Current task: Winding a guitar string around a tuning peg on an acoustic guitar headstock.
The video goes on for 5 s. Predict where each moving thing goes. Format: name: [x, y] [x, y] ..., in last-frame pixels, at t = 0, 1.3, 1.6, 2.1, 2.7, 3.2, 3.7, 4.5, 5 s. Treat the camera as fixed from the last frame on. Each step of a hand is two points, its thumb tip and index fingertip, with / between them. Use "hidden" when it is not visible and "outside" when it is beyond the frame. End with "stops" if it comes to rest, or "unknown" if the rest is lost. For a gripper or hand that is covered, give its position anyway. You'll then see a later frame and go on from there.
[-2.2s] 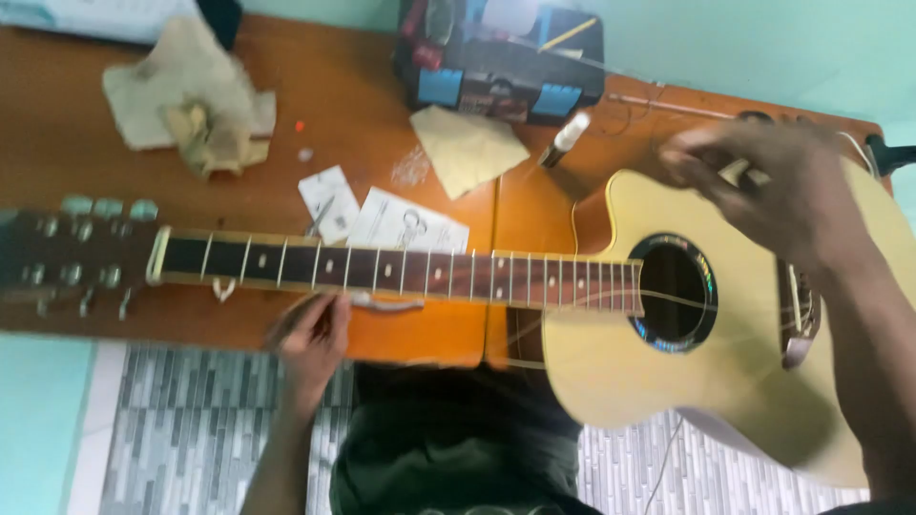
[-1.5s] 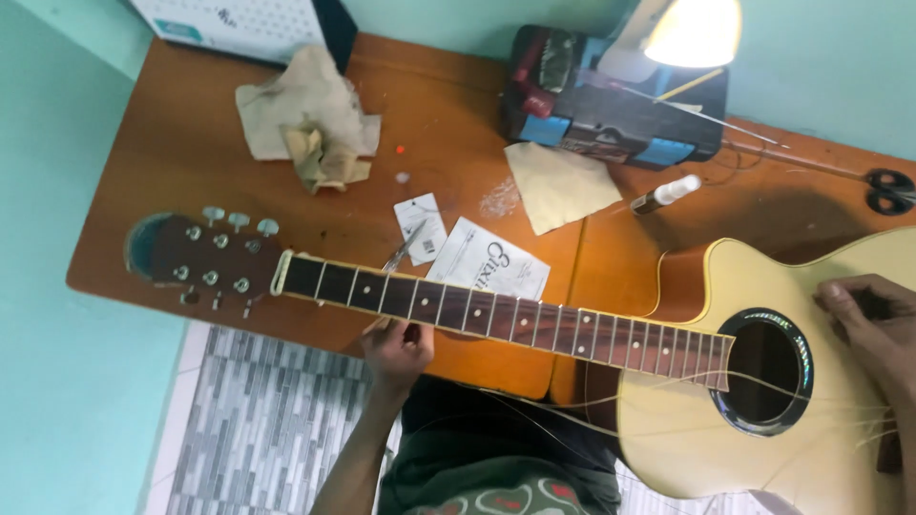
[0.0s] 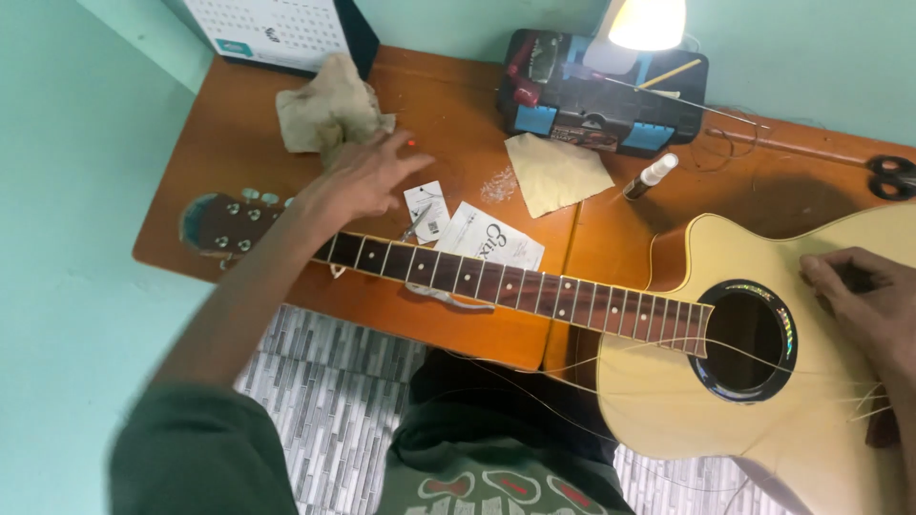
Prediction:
coiled guitar string: hidden hidden [529, 158] [646, 209] [646, 188] [635, 201] [634, 207] [639, 210] [641, 197]
left hand: [388, 205]/[433, 157] [474, 139]/[477, 139] [519, 138]/[528, 136] [632, 202]/[641, 194] [616, 191]/[627, 178] [637, 205]/[644, 190] [625, 185]/[643, 185] [626, 189]/[646, 171] [620, 182]/[638, 162]
right hand: [804, 256]/[807, 271] [845, 264]/[841, 275] [904, 282]/[894, 285] [660, 219]/[650, 214] [702, 197]/[675, 190] [671, 206]/[669, 187] [676, 202]/[660, 185] [680, 204]/[677, 185] [782, 190]/[720, 161]

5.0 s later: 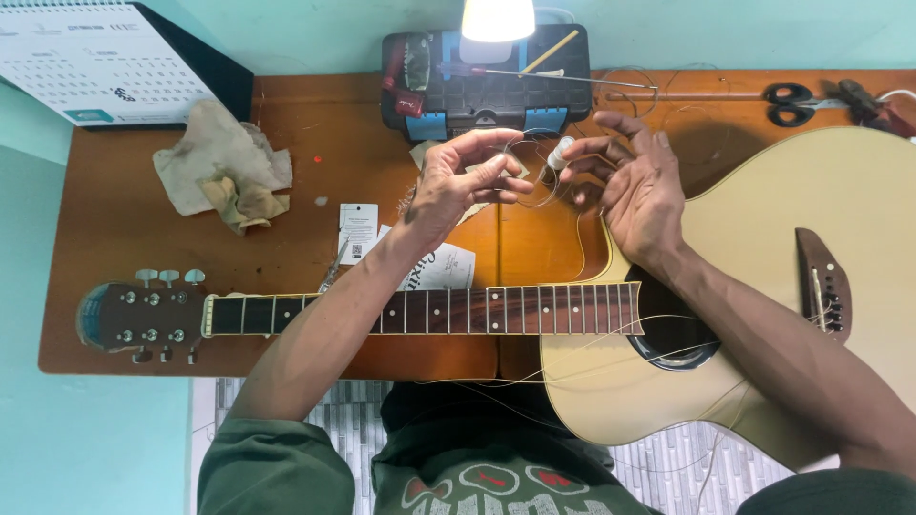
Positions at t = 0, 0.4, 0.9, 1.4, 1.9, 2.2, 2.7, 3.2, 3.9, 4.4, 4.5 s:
coiled guitar string: [532, 169] [541, 189] [544, 188] [547, 181] [541, 177] [542, 189] [531, 172] [535, 189] [554, 198] [544, 182] [544, 183]
left hand: [505, 159]/[521, 134] [522, 179]/[538, 147] [521, 180]/[540, 150] [517, 173]/[529, 132] [512, 165]/[523, 134] [515, 167]/[529, 135] [506, 159]/[514, 125] [520, 175]/[519, 123] [533, 191]/[547, 169] [520, 169]/[531, 181] [519, 170]/[532, 180]
right hand: [660, 134]/[602, 116] [592, 156]/[577, 135] [575, 194]/[563, 133] [583, 203]/[576, 139] [578, 183]/[570, 133] [573, 181]/[567, 140] [594, 151]/[571, 131] [565, 192]/[578, 142] [562, 175]/[566, 170] [565, 165]/[566, 175] [566, 165]/[566, 179]

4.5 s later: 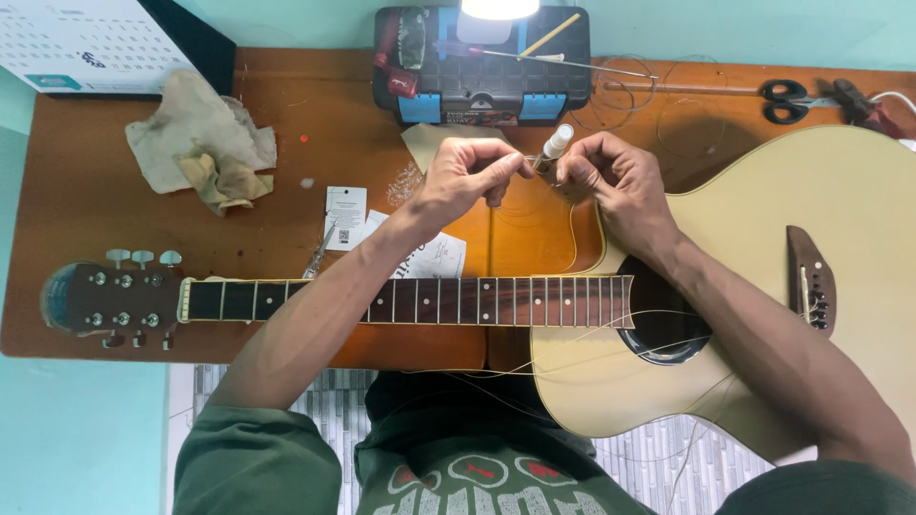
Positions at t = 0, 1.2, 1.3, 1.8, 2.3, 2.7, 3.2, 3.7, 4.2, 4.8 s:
coiled guitar string: [544, 172] [539, 153] [539, 158] [542, 178] [546, 173] [544, 179] [547, 188] [554, 181] [567, 182] [553, 163]
left hand: [519, 157]/[532, 169] [510, 155]/[525, 136] [510, 155]/[527, 137] [514, 154]/[546, 158] [510, 155]/[536, 155] [515, 161]/[537, 169] [519, 166]/[537, 179] [516, 163]/[551, 152] [539, 225]/[553, 201] [521, 175]/[530, 164]
right hand: [567, 154]/[566, 169] [578, 163]/[580, 117] [583, 156]/[580, 119] [591, 162]/[598, 99] [588, 159]/[589, 111] [560, 180]/[564, 153] [578, 164]/[565, 161] [584, 152]/[576, 144] [607, 153]/[604, 145] [597, 150]/[586, 136]

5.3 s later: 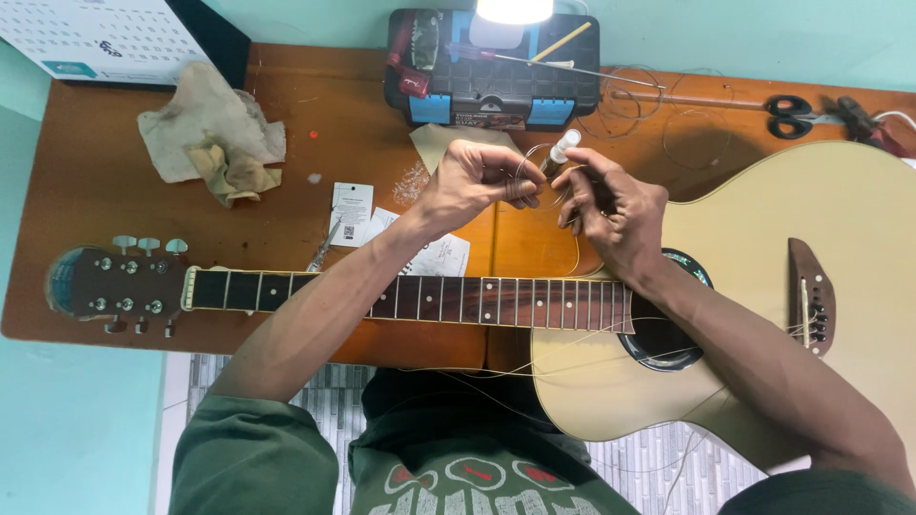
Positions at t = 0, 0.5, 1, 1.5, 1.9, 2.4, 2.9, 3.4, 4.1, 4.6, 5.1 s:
coiled guitar string: [544, 175] [551, 179] [558, 141] [554, 151] [570, 142] [576, 140] [554, 153] [537, 164] [529, 167] [528, 182] [527, 187]
left hand: [539, 187]/[544, 174] [520, 184]/[550, 151] [507, 128]/[527, 117] [523, 148]/[541, 119] [518, 142]/[519, 124] [514, 138]/[508, 127] [526, 149]/[512, 96] [515, 141]/[532, 163] [513, 152]/[519, 143] [530, 163]/[541, 152] [534, 162]/[551, 156]
right hand: [576, 176]/[568, 156] [575, 173]/[579, 139] [620, 158]/[651, 100] [582, 166]/[593, 124] [616, 150]/[676, 86] [597, 164]/[616, 102] [603, 154]/[602, 155] [618, 160]/[610, 137] [562, 176]/[557, 167] [565, 179]/[571, 135] [560, 193]/[555, 152]

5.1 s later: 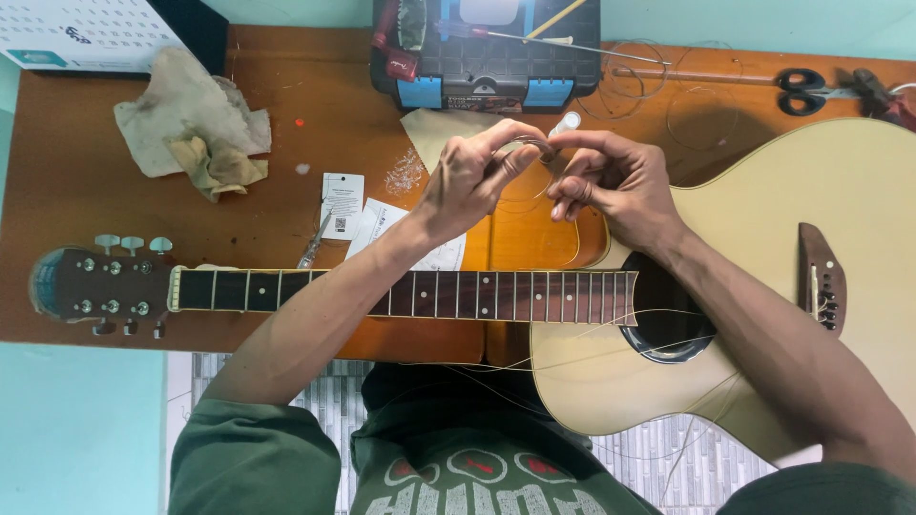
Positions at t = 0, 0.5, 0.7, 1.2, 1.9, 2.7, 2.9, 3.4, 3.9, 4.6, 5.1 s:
coiled guitar string: [524, 175] [532, 171] [530, 164] [512, 165] [531, 173] [534, 180] [536, 180] [543, 166] [533, 178] [521, 186] [532, 192]
left hand: [530, 148]/[549, 141] [526, 142]/[528, 158] [508, 126]/[518, 143] [468, 123]/[465, 150] [538, 167]/[553, 146] [533, 164]/[545, 159] [542, 170]/[549, 155] [533, 159]/[549, 148] [526, 150]/[538, 144] [525, 158]/[483, 57] [536, 187]/[516, 78]
right hand: [559, 181]/[553, 136] [558, 167]/[555, 147] [572, 149]/[559, 142] [560, 182]/[545, 168] [557, 169]/[559, 120] [550, 175]/[542, 147] [553, 175]/[545, 163] [564, 159]/[560, 155] [551, 181]/[548, 168] [539, 200]/[533, 187] [545, 187]/[547, 132]

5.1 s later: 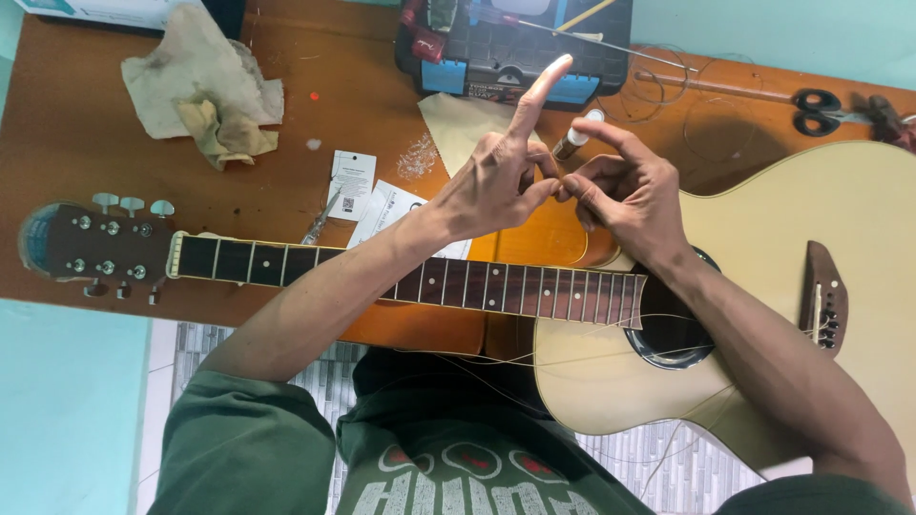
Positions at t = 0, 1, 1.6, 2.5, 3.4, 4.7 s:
coiled guitar string: [552, 186] [552, 173] [544, 172] [553, 167] [541, 178] [551, 161]
left hand: [555, 182]/[550, 67] [547, 128]/[542, 141] [523, 97]/[524, 112] [531, 105]/[533, 116] [545, 128]/[549, 132] [551, 136]/[571, 91]
right hand: [566, 182]/[573, 126] [579, 165]/[565, 165] [571, 183]/[571, 190] [569, 177]/[570, 172] [562, 187]/[553, 187] [577, 159]/[595, 130]

